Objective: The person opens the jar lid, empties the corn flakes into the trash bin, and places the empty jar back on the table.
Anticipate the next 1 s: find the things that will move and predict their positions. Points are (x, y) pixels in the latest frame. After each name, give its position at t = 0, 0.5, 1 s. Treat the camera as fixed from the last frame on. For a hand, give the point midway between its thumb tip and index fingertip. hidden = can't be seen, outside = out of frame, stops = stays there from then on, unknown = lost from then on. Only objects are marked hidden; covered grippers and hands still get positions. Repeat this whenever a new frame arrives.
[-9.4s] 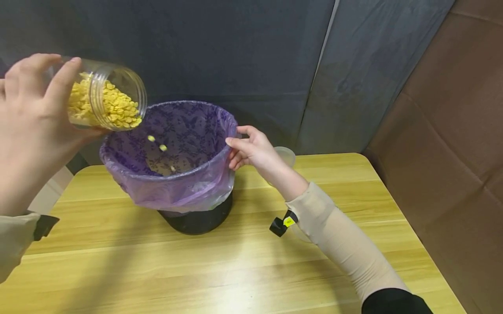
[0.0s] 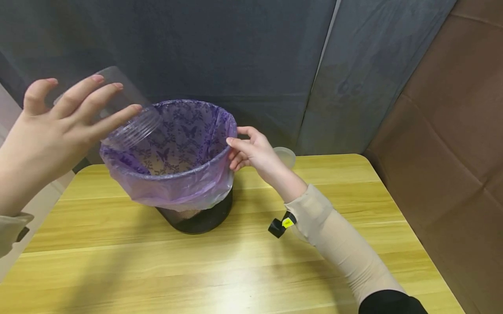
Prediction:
wide clear plastic jar: (119, 106) (107, 103) (95, 102)
left hand: (102, 110) (92, 116) (78, 111)

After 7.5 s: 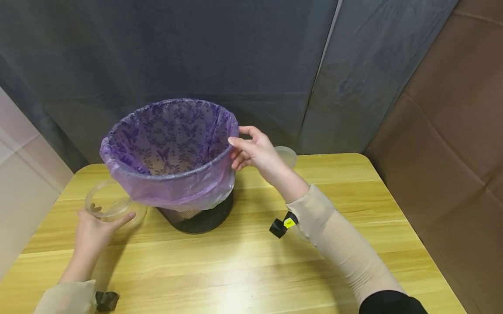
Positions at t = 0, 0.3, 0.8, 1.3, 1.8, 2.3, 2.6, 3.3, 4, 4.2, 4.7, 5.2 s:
left hand: (108, 204) (107, 206) (104, 210) (103, 211) (95, 204) (91, 198) (89, 197) (112, 205) (157, 227) (169, 229) (191, 229) (209, 229)

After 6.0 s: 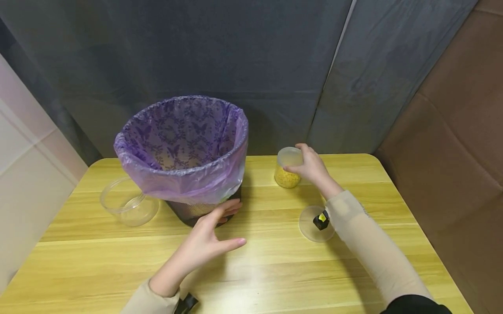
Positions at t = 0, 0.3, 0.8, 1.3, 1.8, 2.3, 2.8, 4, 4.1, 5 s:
small clear jar of corn flakes: (288, 172) (289, 175) (289, 179) (288, 185) (289, 192) (282, 200) (274, 211) (265, 243) (265, 245) (264, 248)
small translucent jar lid: (290, 157) (291, 160) (291, 163) (290, 168) (291, 176) (286, 184) (278, 195) (266, 229) (266, 231) (265, 235)
left hand: (233, 219) (234, 217) (233, 212) (233, 208) (239, 207) (244, 207) (249, 209) (254, 236) (255, 238) (254, 241)
right hand: (279, 156) (279, 158) (279, 162) (278, 167) (279, 174) (274, 182) (267, 194) (256, 230) (255, 232) (253, 235)

